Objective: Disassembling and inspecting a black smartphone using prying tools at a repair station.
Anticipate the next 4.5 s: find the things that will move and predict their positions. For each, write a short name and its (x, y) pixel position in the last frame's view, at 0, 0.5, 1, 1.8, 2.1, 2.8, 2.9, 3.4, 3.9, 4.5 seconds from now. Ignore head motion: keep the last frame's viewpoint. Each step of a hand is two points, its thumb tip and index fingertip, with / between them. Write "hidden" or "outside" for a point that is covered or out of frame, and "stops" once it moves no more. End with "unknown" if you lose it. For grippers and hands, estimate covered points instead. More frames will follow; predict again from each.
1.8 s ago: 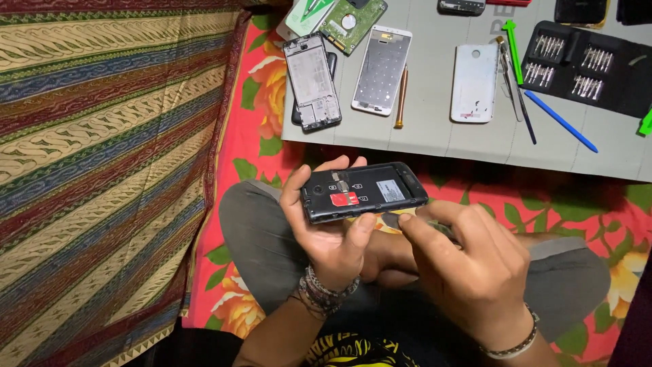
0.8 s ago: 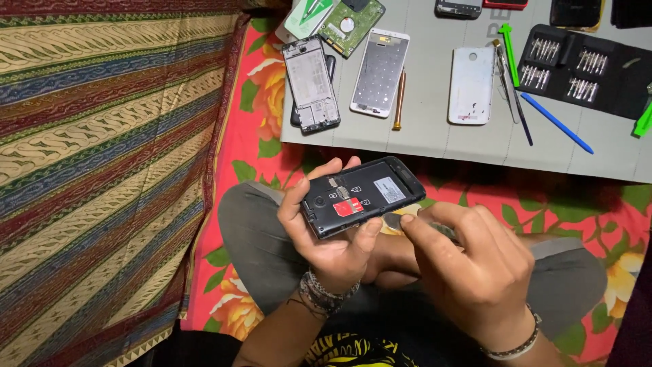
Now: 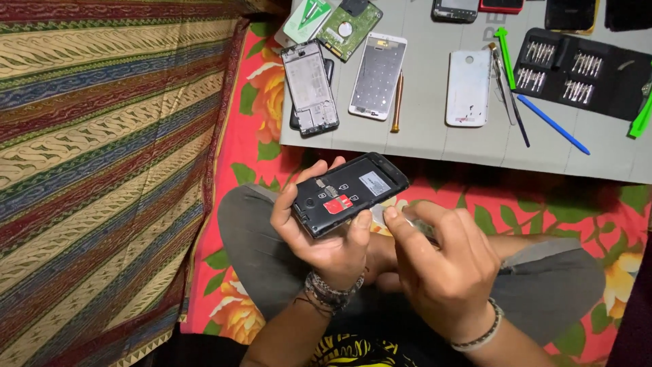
black smartphone with back cover removed: (349, 194) (349, 190) (348, 188) (348, 185) (352, 183) (342, 173) (343, 176) (348, 188) (341, 180) (356, 187)
thin flat metal pry tool: (405, 219) (400, 212) (408, 209) (408, 202) (408, 194) (425, 202) (420, 201) (415, 205) (404, 198) (416, 197)
left hand: (364, 213)/(295, 184) (365, 209)/(289, 185) (364, 208)/(297, 181) (366, 199)/(305, 183) (369, 188)/(321, 182) (348, 191)/(286, 153) (351, 194)/(286, 156) (363, 208)/(301, 176) (358, 194)/(292, 175) (377, 204)/(331, 190)
right hand: (396, 229)/(390, 208) (389, 217)/(389, 202) (401, 221)/(397, 199) (403, 213)/(396, 189) (403, 200)/(393, 178) (416, 214)/(413, 186) (415, 214)/(408, 186) (406, 216)/(397, 189) (389, 208)/(386, 175) (414, 210)/(400, 180)

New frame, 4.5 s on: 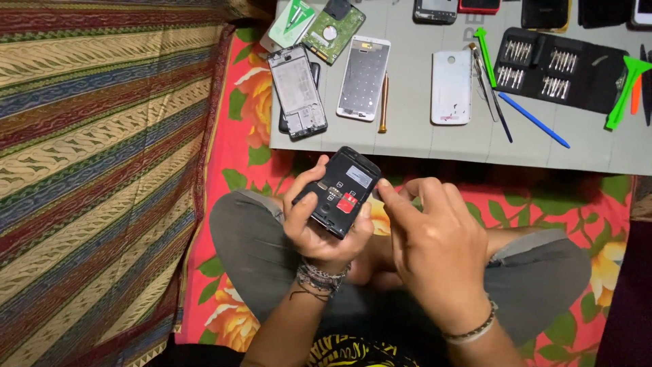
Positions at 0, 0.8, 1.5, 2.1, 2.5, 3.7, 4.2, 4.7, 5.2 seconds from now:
black smartphone with back cover removed: (338, 191) (335, 194) (367, 202) (369, 206) stops
thin flat metal pry tool: (398, 198) (408, 220) (435, 255) (436, 256) (438, 255) (452, 260) (455, 250) (460, 244) (456, 243)
left hand: (361, 206)/(312, 195) (346, 223)/(268, 185) (343, 236)/(303, 140) (346, 239)/(314, 142) (345, 240)/(318, 140) (349, 232)/(340, 137) (355, 232)/(336, 137) (356, 239)/(329, 141) (349, 240)/(321, 140)
right hand: (396, 211)/(382, 181) (399, 228)/(411, 195) (416, 257)/(447, 218) (417, 265)/(444, 213) (416, 266)/(445, 216) (424, 264)/(453, 217) (434, 257)/(452, 206) (436, 257)/(452, 204) (428, 255)/(449, 212)

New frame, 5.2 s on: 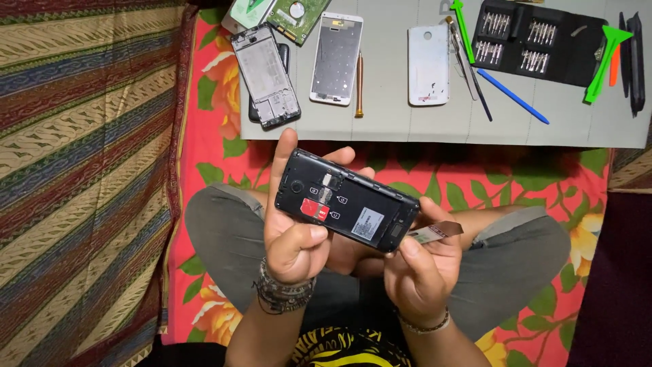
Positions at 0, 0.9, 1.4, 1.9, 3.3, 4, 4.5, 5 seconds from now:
black smartphone with back cover removed: (347, 200) (350, 204) (351, 208) (349, 185) (296, 181) (285, 193) (297, 191) (279, 184)
thin flat metal pry tool: (434, 232) (434, 229) (433, 233) (425, 221) (362, 198) (349, 192) (362, 191) (346, 189)
left hand: (322, 237)/(289, 132) (332, 242)/(291, 144) (331, 247)/(292, 154) (350, 224)/(316, 134) (325, 199)/(257, 157) (317, 194)/(257, 169) (333, 189)/(273, 158) (310, 187)/(241, 170)
right hand: (406, 247)/(426, 201) (412, 239)/(426, 197) (412, 240)/(426, 198) (397, 224)/(397, 178) (371, 220)/(358, 198) (349, 213)/(340, 189) (364, 214)/(350, 182) (341, 206)/(332, 177)

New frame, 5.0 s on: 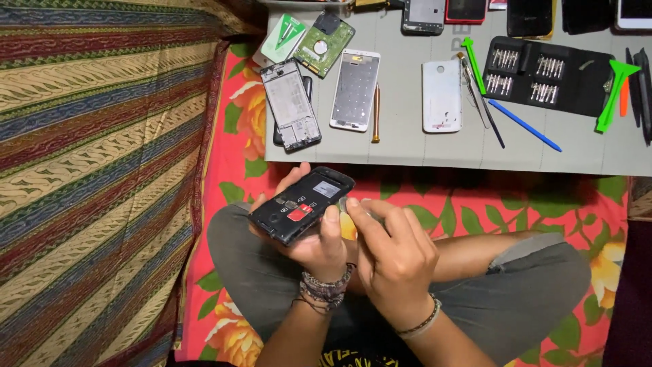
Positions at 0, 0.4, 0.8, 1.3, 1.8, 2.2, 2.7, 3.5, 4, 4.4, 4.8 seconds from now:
black smartphone with back cover removed: (302, 205) (303, 199) (303, 191) (311, 193) (318, 202) (321, 204) (326, 209) (316, 212) (321, 205) (320, 205) (318, 212)
thin flat metal pry tool: (364, 211) (365, 210) (380, 209) (384, 224) (378, 234) (377, 233) (383, 231) (378, 229) (376, 227) (375, 228) (370, 236)
left hand: (330, 208)/(268, 191) (327, 208)/(267, 186) (318, 203)/(269, 174) (322, 211)/(281, 171) (332, 219)/(281, 177) (332, 223)/(285, 177) (345, 226)/(288, 184) (335, 226)/(276, 194) (323, 223)/(282, 186) (310, 228)/(283, 184) (319, 238)/(278, 190)
right hand: (359, 227)/(351, 199) (354, 225)/(351, 198) (373, 230)/(355, 196) (385, 242)/(375, 216) (382, 253)/(370, 228) (381, 255)/(368, 227) (389, 250)/(377, 224) (372, 247)/(364, 222) (367, 244)/(364, 219) (368, 246)/(364, 222) (376, 254)/(361, 228)

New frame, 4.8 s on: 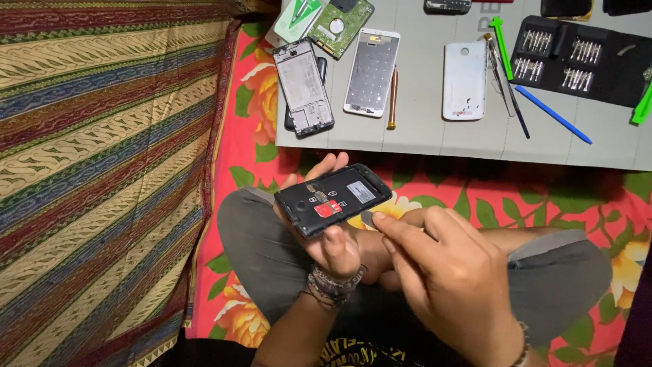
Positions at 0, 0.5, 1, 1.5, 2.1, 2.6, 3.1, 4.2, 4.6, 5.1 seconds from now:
black smartphone with back cover removed: (333, 200) (326, 199) (329, 200) (325, 200) (324, 201) (329, 195) (342, 185) (331, 192) (330, 191) (335, 195)
thin flat metal pry tool: (388, 226) (385, 225) (386, 222) (381, 223) (383, 222) (385, 220) (410, 215) (395, 213) (401, 212) (409, 214)
left hand: (334, 227)/(292, 175) (328, 230)/(286, 178) (331, 232)/(286, 182) (330, 229)/(285, 181) (335, 233)/(292, 182) (332, 217)/(288, 178) (329, 202)/(306, 160) (326, 215)/(289, 171) (324, 216)/(288, 170) (335, 219)/(298, 169)
right hand: (394, 245)/(379, 218) (371, 234)/(371, 212) (372, 228)/(375, 211) (383, 243)/(375, 214) (375, 237)/(372, 211) (382, 236)/(377, 208) (411, 227)/(401, 202) (386, 226)/(385, 201) (399, 224)/(393, 197) (415, 227)/(396, 200)

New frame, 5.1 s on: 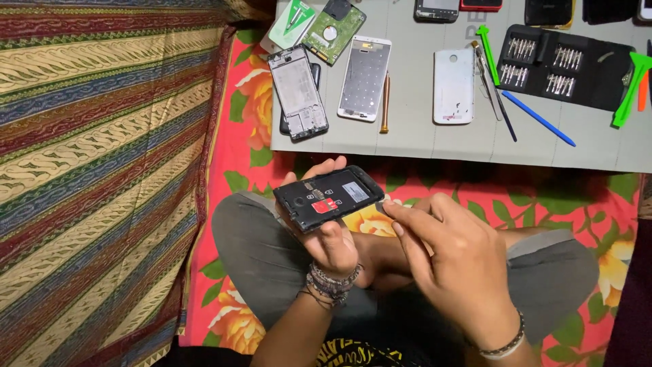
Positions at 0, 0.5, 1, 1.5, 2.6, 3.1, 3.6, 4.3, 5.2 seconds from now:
black smartphone with back cover removed: (329, 199) (326, 182) (336, 185) (365, 204) (379, 208) (358, 214) (344, 225) (344, 232) (348, 230)
thin flat metal pry tool: (401, 216) (417, 228) (427, 209) (424, 232) (406, 225) (419, 219) (409, 216) (400, 218) (394, 235)
left hand: (330, 222)/(292, 174) (297, 198)/(299, 155) (304, 197)/(312, 154) (345, 218)/(342, 173) (372, 221)/(363, 164) (330, 211)/(363, 164) (316, 193)/(367, 190) (324, 191)/(365, 215) (326, 193)/(370, 214)
right hand: (408, 228)/(389, 203) (406, 229)/(398, 204) (434, 224)/(427, 198) (397, 237)/(394, 212) (396, 237)/(392, 229) (414, 230)/(408, 215) (410, 223)/(416, 200) (405, 225)/(406, 204) (408, 244)/(402, 222)

